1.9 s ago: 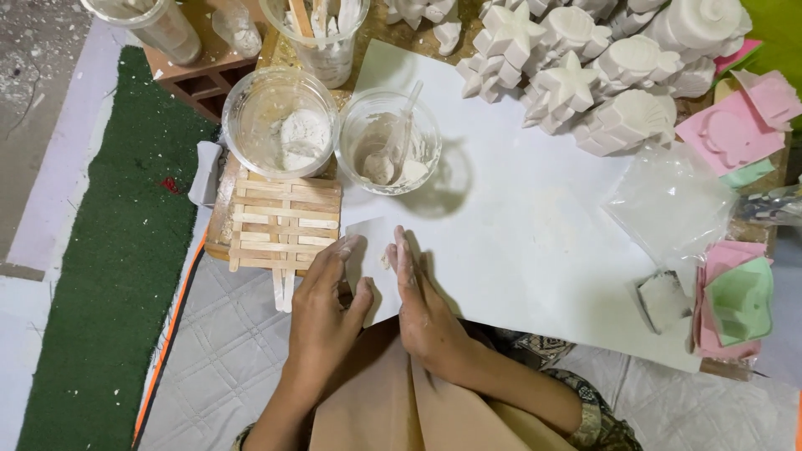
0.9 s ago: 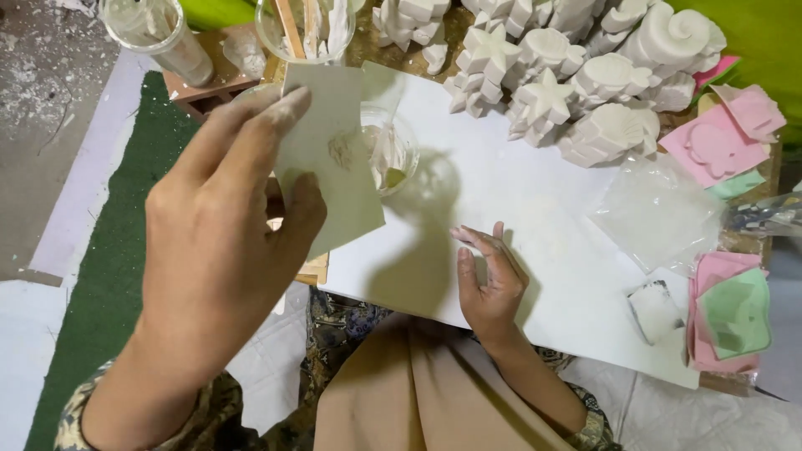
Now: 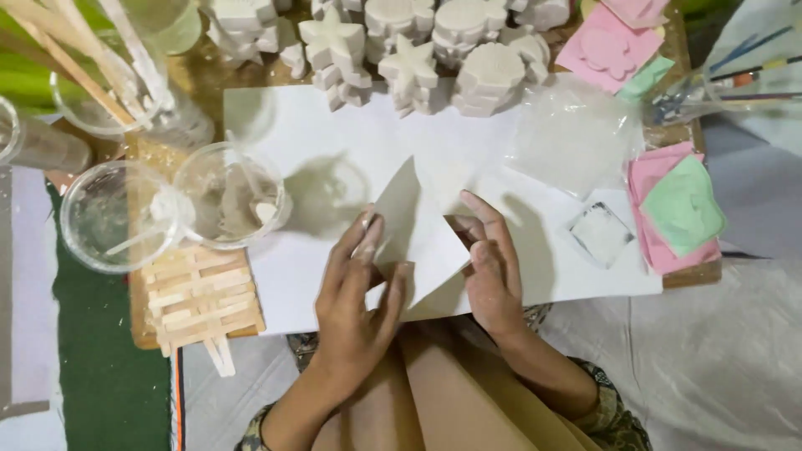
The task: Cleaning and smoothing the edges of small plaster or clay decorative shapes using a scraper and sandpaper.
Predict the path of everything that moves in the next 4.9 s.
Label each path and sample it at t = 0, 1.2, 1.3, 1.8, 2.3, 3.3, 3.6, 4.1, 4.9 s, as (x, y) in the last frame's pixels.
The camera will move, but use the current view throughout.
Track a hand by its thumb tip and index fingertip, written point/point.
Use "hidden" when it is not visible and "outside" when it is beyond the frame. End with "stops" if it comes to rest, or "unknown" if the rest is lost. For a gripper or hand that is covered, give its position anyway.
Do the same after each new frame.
white paper card: (416, 241) (601, 227) (604, 226) (613, 230) (600, 215) stops
small folded sandpaper piece: (601, 234) (601, 234) (601, 234) hidden hidden (520, 214) (490, 213) stops
stack of green and pink molds: (675, 207) (663, 176) (656, 175) (648, 173) (656, 175) (654, 188) stops
white plaster starfish: (410, 65) (410, 65) (410, 65) (410, 65) (410, 65) (410, 65) (410, 65) (410, 65) (381, 68)
left hand: (399, 266)/(379, 227) (567, 250)/(564, 236) (575, 250)/(573, 227) (597, 247)/(598, 203) (565, 237)/(569, 199) (494, 246)/(537, 235) (488, 251)/(493, 233) (413, 150)/(424, 149) (374, 125)/(362, 124)
right hand: (478, 246)/(465, 196) (678, 210)/(694, 187) (679, 200)/(709, 180) (647, 199)/(684, 180) (662, 195)/(702, 169) (558, 229)/(541, 195) (523, 211)/(514, 206) (458, 99)/(496, 21) (385, 101)/(386, 45)

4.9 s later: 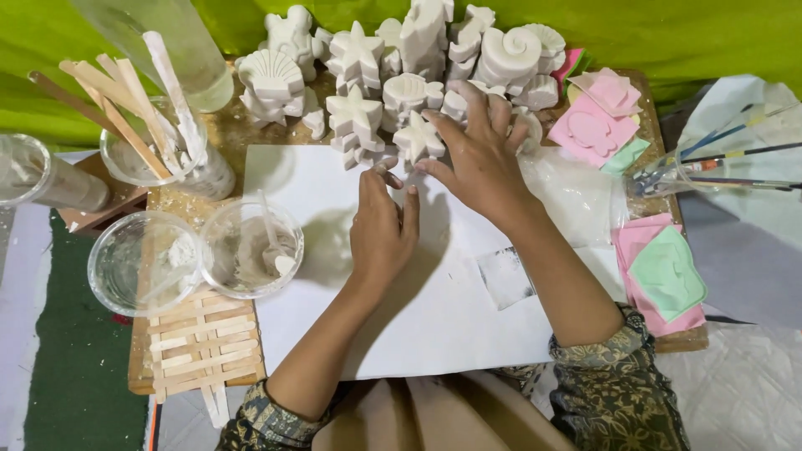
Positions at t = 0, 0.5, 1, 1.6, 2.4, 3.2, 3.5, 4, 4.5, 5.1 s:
small folded sandpaper piece: (506, 277) (506, 277) (506, 277) (504, 281) (473, 196) (485, 205) (477, 207) (476, 204) (483, 196) (466, 206)
white plaster starfish: (419, 137) (433, 141) (435, 166) (426, 167) (430, 183) stops
left hand: (409, 189)/(397, 185) (400, 178)/(396, 161) (424, 186)/(419, 199) (414, 187)/(412, 189) (419, 186)/(424, 185) (417, 194)/(422, 192) stops
right hand: (419, 166)/(427, 119) (438, 157)/(456, 126) (464, 206)/(497, 141) (497, 280)/(514, 267) (483, 191)/(470, 196) (478, 190)/(474, 195) (475, 190)/(464, 192) (479, 192)/(465, 189) (494, 188)/(477, 178) (472, 197)/(455, 189)

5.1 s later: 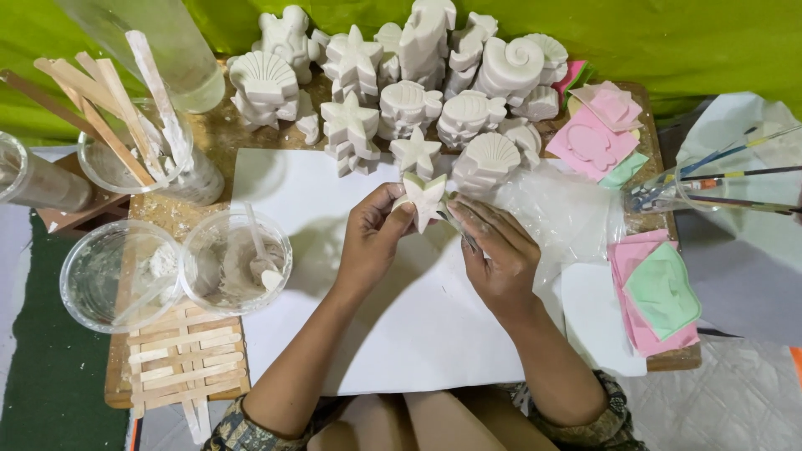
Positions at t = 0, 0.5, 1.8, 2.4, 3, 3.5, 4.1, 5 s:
small folded sandpaper piece: (460, 224) (461, 221) (466, 221) (463, 220) (473, 216) (479, 218) (469, 223) (480, 221)
white plaster starfish: (424, 200) (422, 201) (425, 214) (423, 215) (421, 213) (425, 212) (427, 215) (429, 224)
left hand: (415, 202)/(419, 205) (412, 202)/(415, 209) (421, 216)/(423, 212) (417, 212)/(421, 214) (416, 205)/(425, 204) (421, 210)/(420, 208) (441, 217)/(428, 211) (444, 244)/(432, 217)
right hand: (466, 215)/(448, 207) (465, 217)/(448, 207) (482, 215)/(464, 209) (476, 212)/(453, 206) (485, 210)/(466, 200) (490, 214)/(476, 200) (475, 214)/(459, 201) (499, 209)/(471, 202)

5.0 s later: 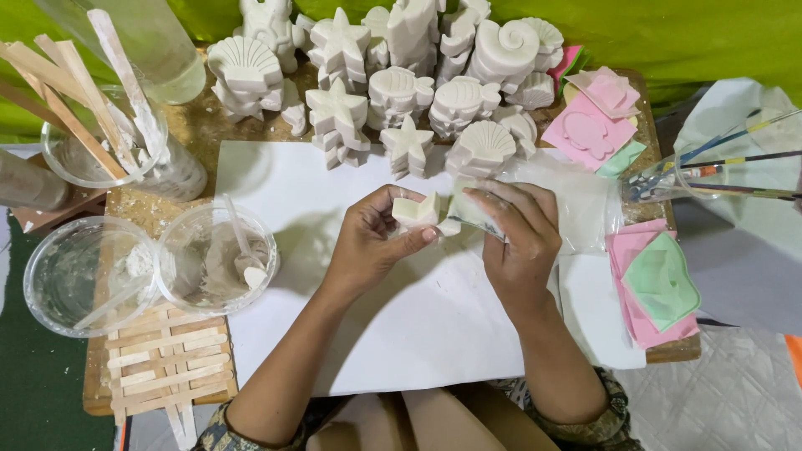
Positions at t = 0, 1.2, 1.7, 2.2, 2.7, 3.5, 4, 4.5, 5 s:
small folded sandpaper piece: (472, 210) (448, 220) (447, 221) (477, 209) (462, 224) (481, 212) (443, 231) (462, 214) (474, 212)
white plaster starfish: (420, 215) (410, 205) (407, 203) (407, 203) (412, 210) (413, 207) (401, 199) (416, 211) (422, 214)
left hand: (436, 236)/(423, 208) (424, 208)/(419, 199) (417, 204)/(412, 202) (417, 210)/(404, 191) (425, 226)/(415, 199) (419, 208)/(409, 198) (402, 198)/(401, 192) (428, 234)/(414, 204) (433, 220)/(424, 200)
right hand: (493, 198)/(463, 190) (457, 212)/(445, 208) (450, 214)/(440, 210) (490, 200)/(473, 193) (467, 213)/(452, 210) (488, 205)/(478, 191) (444, 223)/(436, 225) (480, 202)/(454, 202) (491, 201)/(466, 200)

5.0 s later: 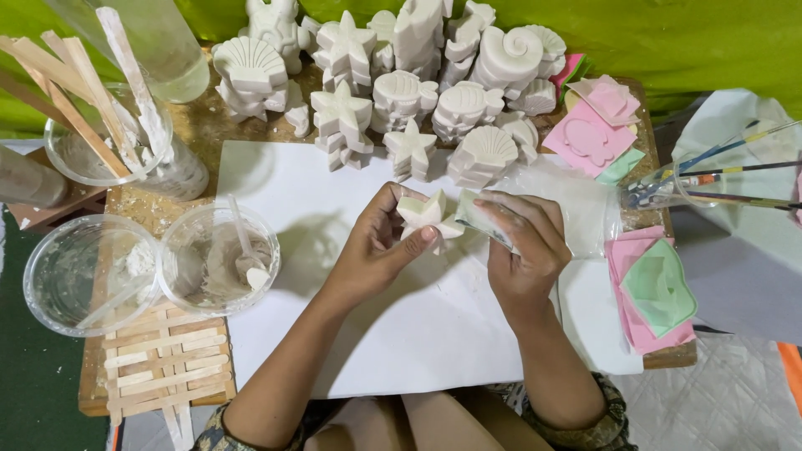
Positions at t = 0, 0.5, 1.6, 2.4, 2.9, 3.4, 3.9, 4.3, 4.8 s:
small folded sandpaper piece: (480, 218) (476, 221) (472, 219) (468, 223) (478, 227) (475, 220) (470, 231) (472, 224) (445, 217)
white plaster starfish: (429, 219) (430, 219) (431, 223) (429, 223) (427, 221) (435, 225) (424, 220) (418, 215) (416, 205)
left hand: (439, 225)/(430, 205) (440, 223)/(435, 211) (437, 237)/(437, 216) (438, 227)/(430, 210) (442, 237)/(434, 215) (447, 244)/(437, 211) (430, 237)/(423, 214) (432, 219)/(435, 199) (390, 199)/(427, 189)
right hand: (497, 207)/(472, 206) (484, 212)/(474, 202) (487, 209)/(463, 213) (471, 217)/(460, 212) (486, 219)/(471, 219) (491, 209)/(467, 210) (473, 220)/(456, 219) (483, 213)/(465, 210) (465, 210)/(435, 203)

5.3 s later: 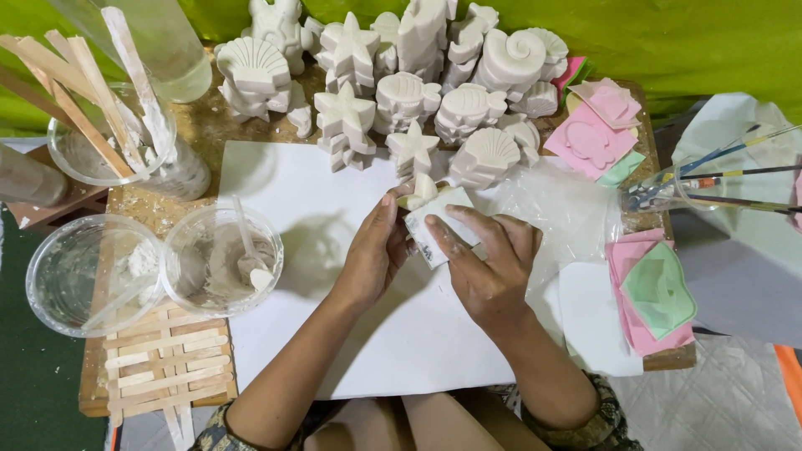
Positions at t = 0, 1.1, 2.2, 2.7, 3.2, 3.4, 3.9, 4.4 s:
small folded sandpaper piece: (440, 227) (462, 231) (441, 230) (442, 227) (439, 235) (430, 249) (433, 245) (453, 227)
white plaster starfish: (420, 195) (420, 201) (420, 200) (421, 204) (426, 201) (421, 199) (416, 199) (375, 177)
left hand: (389, 200)/(420, 189) (409, 200)/(404, 172) (402, 203)/(426, 186) (406, 204)/(429, 179) (407, 202)/(429, 175) (397, 197)/(418, 169) (390, 197)/(414, 169) (350, 185)/(363, 154)
right hand: (447, 224)/(423, 225) (461, 231)/(450, 213) (456, 229)/(435, 203) (465, 229)/(440, 206) (456, 229)/(433, 217) (440, 241)/(419, 235) (447, 238)/(426, 230) (464, 225)/(445, 213)

